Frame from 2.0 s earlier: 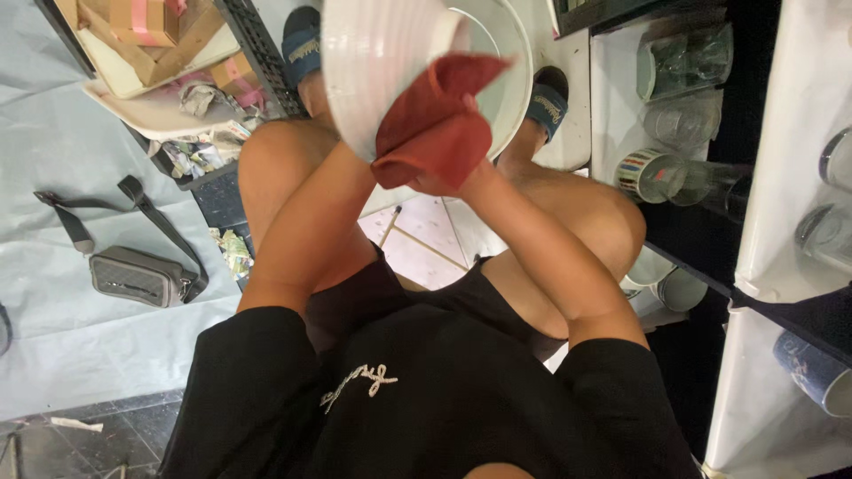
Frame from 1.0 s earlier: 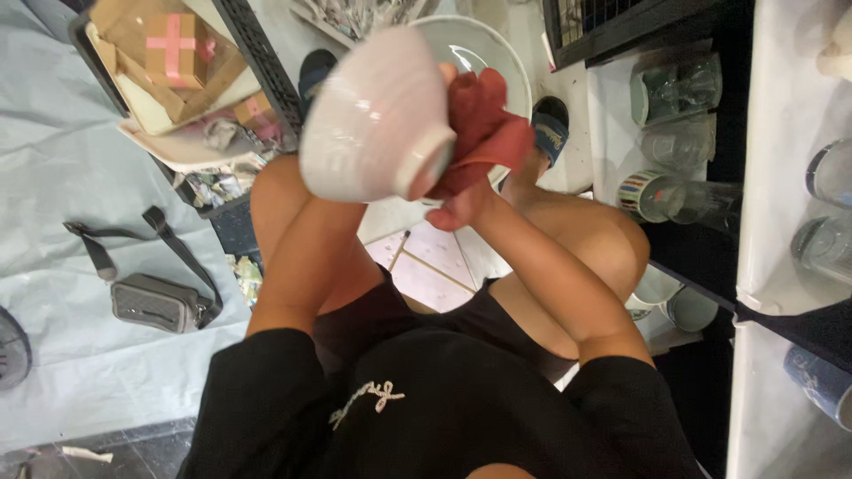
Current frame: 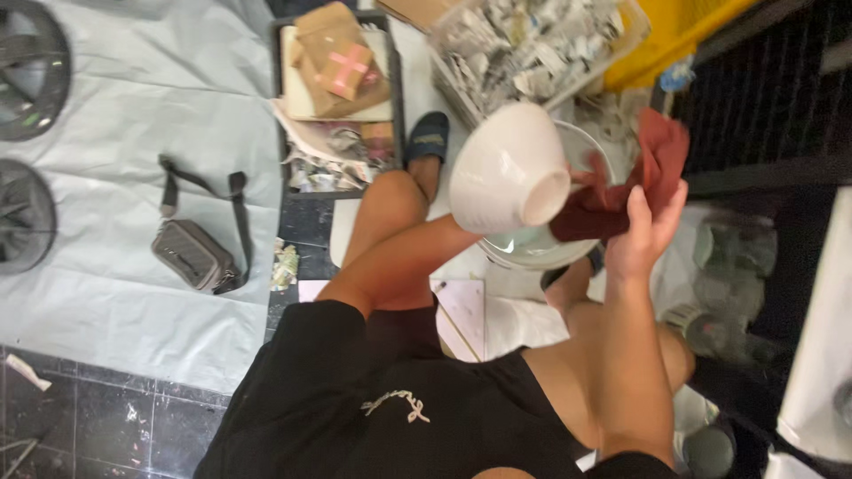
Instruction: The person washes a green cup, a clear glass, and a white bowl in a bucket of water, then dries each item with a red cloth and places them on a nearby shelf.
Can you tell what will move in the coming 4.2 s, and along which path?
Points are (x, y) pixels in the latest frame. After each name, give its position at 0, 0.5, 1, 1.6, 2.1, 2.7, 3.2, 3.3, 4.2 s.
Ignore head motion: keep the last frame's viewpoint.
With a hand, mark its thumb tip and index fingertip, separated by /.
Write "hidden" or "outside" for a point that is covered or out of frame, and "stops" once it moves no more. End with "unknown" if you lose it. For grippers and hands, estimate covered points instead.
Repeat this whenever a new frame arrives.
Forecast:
white ribbed bowl: (510, 169) (490, 163) (485, 163) (483, 152) (481, 142) (472, 140) (459, 142) (457, 140) (485, 150)
red cloth: (626, 186) (590, 173) (582, 193) (631, 199) (604, 188) (624, 223) (660, 348) (651, 356) (626, 328)
left hand: (537, 159)/(563, 171) (526, 154)/(550, 159) (521, 155)/(544, 154) (505, 143)/(521, 142) (502, 134)/(519, 133) (499, 139)/(525, 137) (501, 142)/(521, 150) (509, 140)/(524, 144) (508, 141)/(540, 139)
right hand: (635, 192)/(655, 174) (611, 191)/(613, 167) (595, 213)/(611, 196) (634, 197)/(662, 183) (641, 198)/(676, 177) (652, 230)/(674, 236) (619, 410)/(679, 385) (616, 425)/(672, 394) (591, 435)/(647, 381)

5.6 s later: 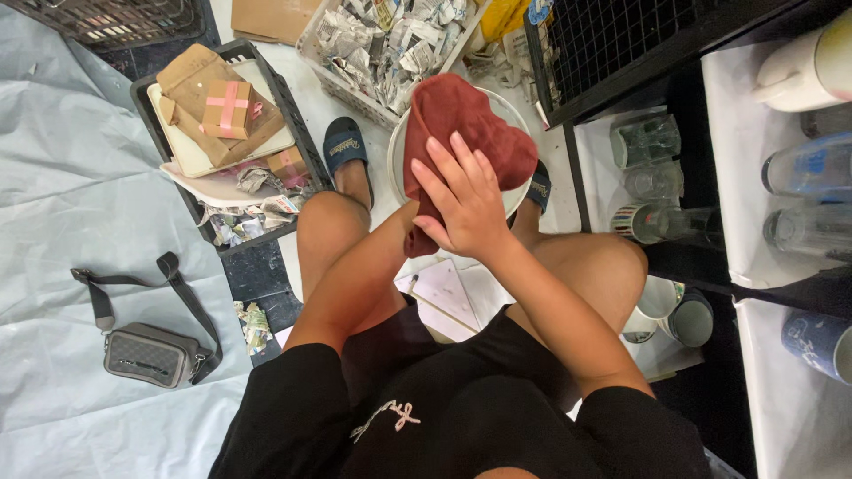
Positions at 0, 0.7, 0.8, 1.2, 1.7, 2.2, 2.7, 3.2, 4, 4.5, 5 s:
white ribbed bowl: (459, 146) (409, 139) (413, 139) (433, 155) (470, 175) (449, 132) (478, 142) (469, 159) (467, 120) (490, 145) (441, 144)
red cloth: (459, 133) (455, 172) (461, 170) (484, 172) (503, 164) (484, 158) (535, 154) (533, 143) (493, 141) (472, 171) (477, 129)
left hand: (433, 104)/(474, 62) (422, 126)/(448, 124) (422, 129)/(445, 129) (446, 146)/(465, 153) (479, 158)/(475, 166) (435, 125)/(431, 137) (436, 143)/(433, 133) (436, 153)/(445, 125) (426, 138)/(436, 122) (449, 143)/(456, 126) (399, 129)/(402, 117)
right hand: (414, 219)/(420, 165) (430, 240)/(452, 193) (436, 234)/(455, 184) (493, 216)/(517, 148) (537, 173)/(495, 150) (458, 229)/(488, 143) (512, 155)/(526, 134) (507, 150)/(518, 133) (486, 178)/(483, 149) (451, 216)/(450, 173) (494, 188)/(475, 155)

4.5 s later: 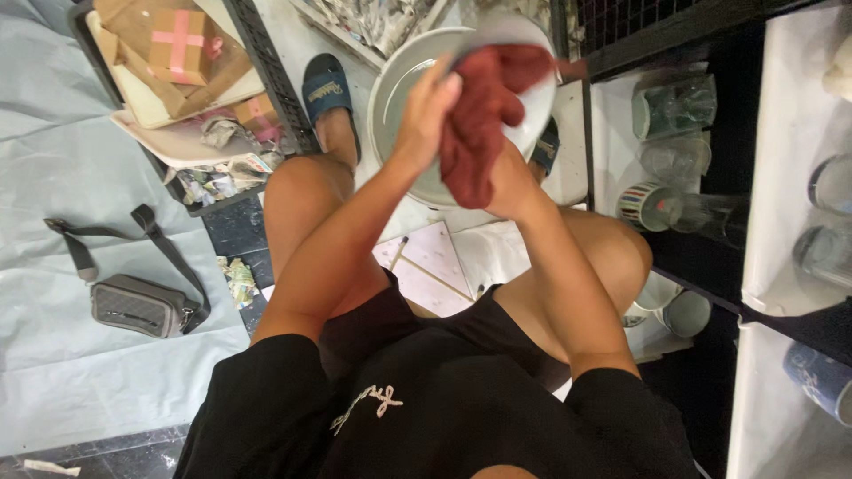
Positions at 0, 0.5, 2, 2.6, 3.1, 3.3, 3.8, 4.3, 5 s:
white ribbed bowl: (503, 82) (444, 77) (444, 110) (507, 73) (492, 100) (495, 101) (484, 138) (466, 110) (467, 144)
red cloth: (479, 117) (488, 62) (476, 113) (502, 144) (533, 172) (537, 164) (514, 133) (486, 210) (540, 169)
left hand: (452, 81)/(463, 55) (391, 59)/(396, 39) (396, 76)/(425, 80) (438, 69)/(450, 53) (409, 55)/(443, 68) (422, 60)/(426, 94) (475, 111)/(446, 131) (384, 55)/(425, 52) (419, 66)/(418, 112)
right hand: (451, 172)/(452, 118) (504, 138)/(483, 96) (496, 144)/(485, 143) (530, 126)/(536, 97) (527, 132)/(530, 93) (536, 139)/(541, 109) (487, 157)/(519, 104) (484, 155)/(488, 132) (497, 159)/(511, 134)

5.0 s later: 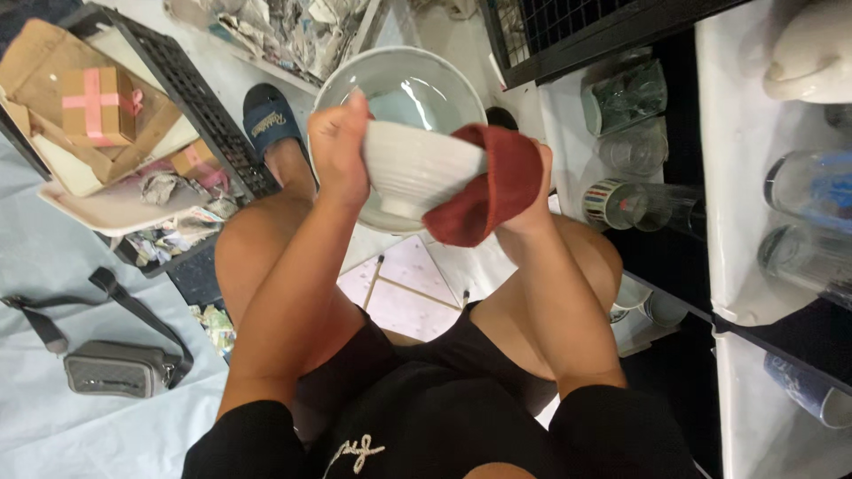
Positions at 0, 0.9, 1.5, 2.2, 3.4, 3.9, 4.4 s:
white ribbed bowl: (418, 166) (435, 177) (424, 137) (405, 105) (418, 75) (410, 98) (417, 96)
red cloth: (495, 184) (503, 179) (464, 228) (467, 120) (402, 149) (431, 104) (411, 150)
left hand: (355, 93)/(364, 138) (395, 128)/(383, 154) (319, 89)/(361, 81) (354, 91)/(383, 78) (362, 96)/(370, 68) (387, 125)/(383, 88) (348, 105)/(382, 84)
right hand: (450, 180)/(461, 150) (464, 174)/(464, 147) (447, 183)/(448, 162) (459, 175)/(458, 170) (385, 206)/(375, 174) (416, 156)/(430, 97) (415, 203)/(401, 171)

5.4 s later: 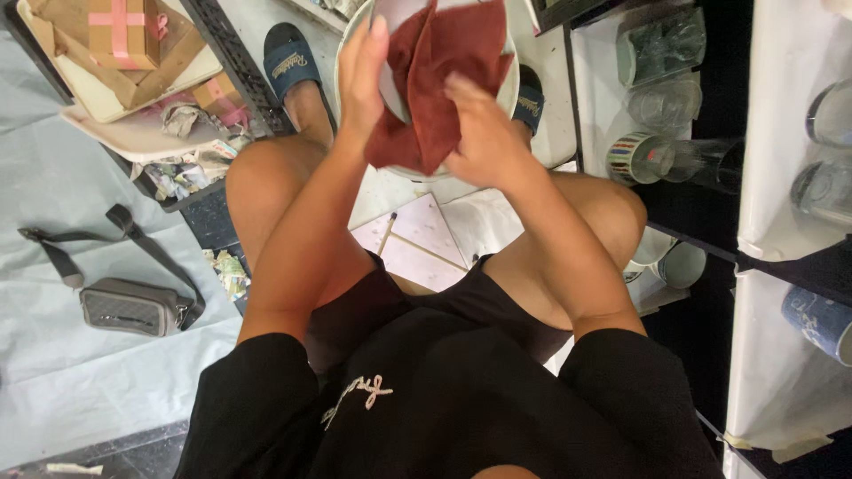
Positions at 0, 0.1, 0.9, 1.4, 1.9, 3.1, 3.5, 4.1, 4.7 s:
white ribbed bowl: (419, 53) (413, 47) (396, 46) (449, 52) (457, 57) (477, 99) (471, 109) (478, 113) (559, 339)
red cloth: (439, 82) (453, 60) (478, 65) (519, 74) (499, 39) (528, 101) (539, 78) (545, 100) (557, 267)
left hand: (380, 29)/(406, 13) (378, 27)/(399, 1) (302, 30)/(329, 14) (405, 65)/(396, 39) (402, 80)/(427, 23) (442, 97)/(440, 36) (448, 115)/(450, 82) (444, 113)/(443, 69) (474, 260)/(487, 235)
right hand: (435, 140)/(428, 96) (449, 120)/(451, 66) (496, 88)/(496, 40) (508, 77)/(524, 42) (483, 67)/(497, 47) (532, 88)/(542, 66) (505, 93)/(513, 61) (518, 87)/(548, 65) (559, 293)/(572, 280)

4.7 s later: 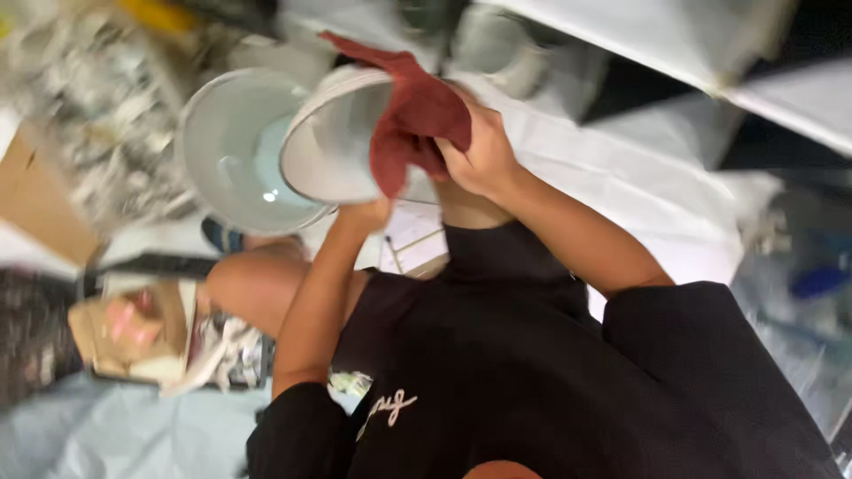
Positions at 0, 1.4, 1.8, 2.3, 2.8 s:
white ribbed bowl: (339, 140) outside stops
red cloth: (413, 120) (674, 164) (613, 151) (590, 64) (584, 93)
left hand: (409, 180)/(411, 161) (736, 27)/(708, 52) outside/(766, 44) (705, 73)/(688, 86) (663, 86)/(649, 98)
right hand: (437, 130)/(436, 114) (700, 195)/(709, 164) (633, 145)/(621, 134) (630, 24)/(621, 25) (623, 65)/(606, 69)

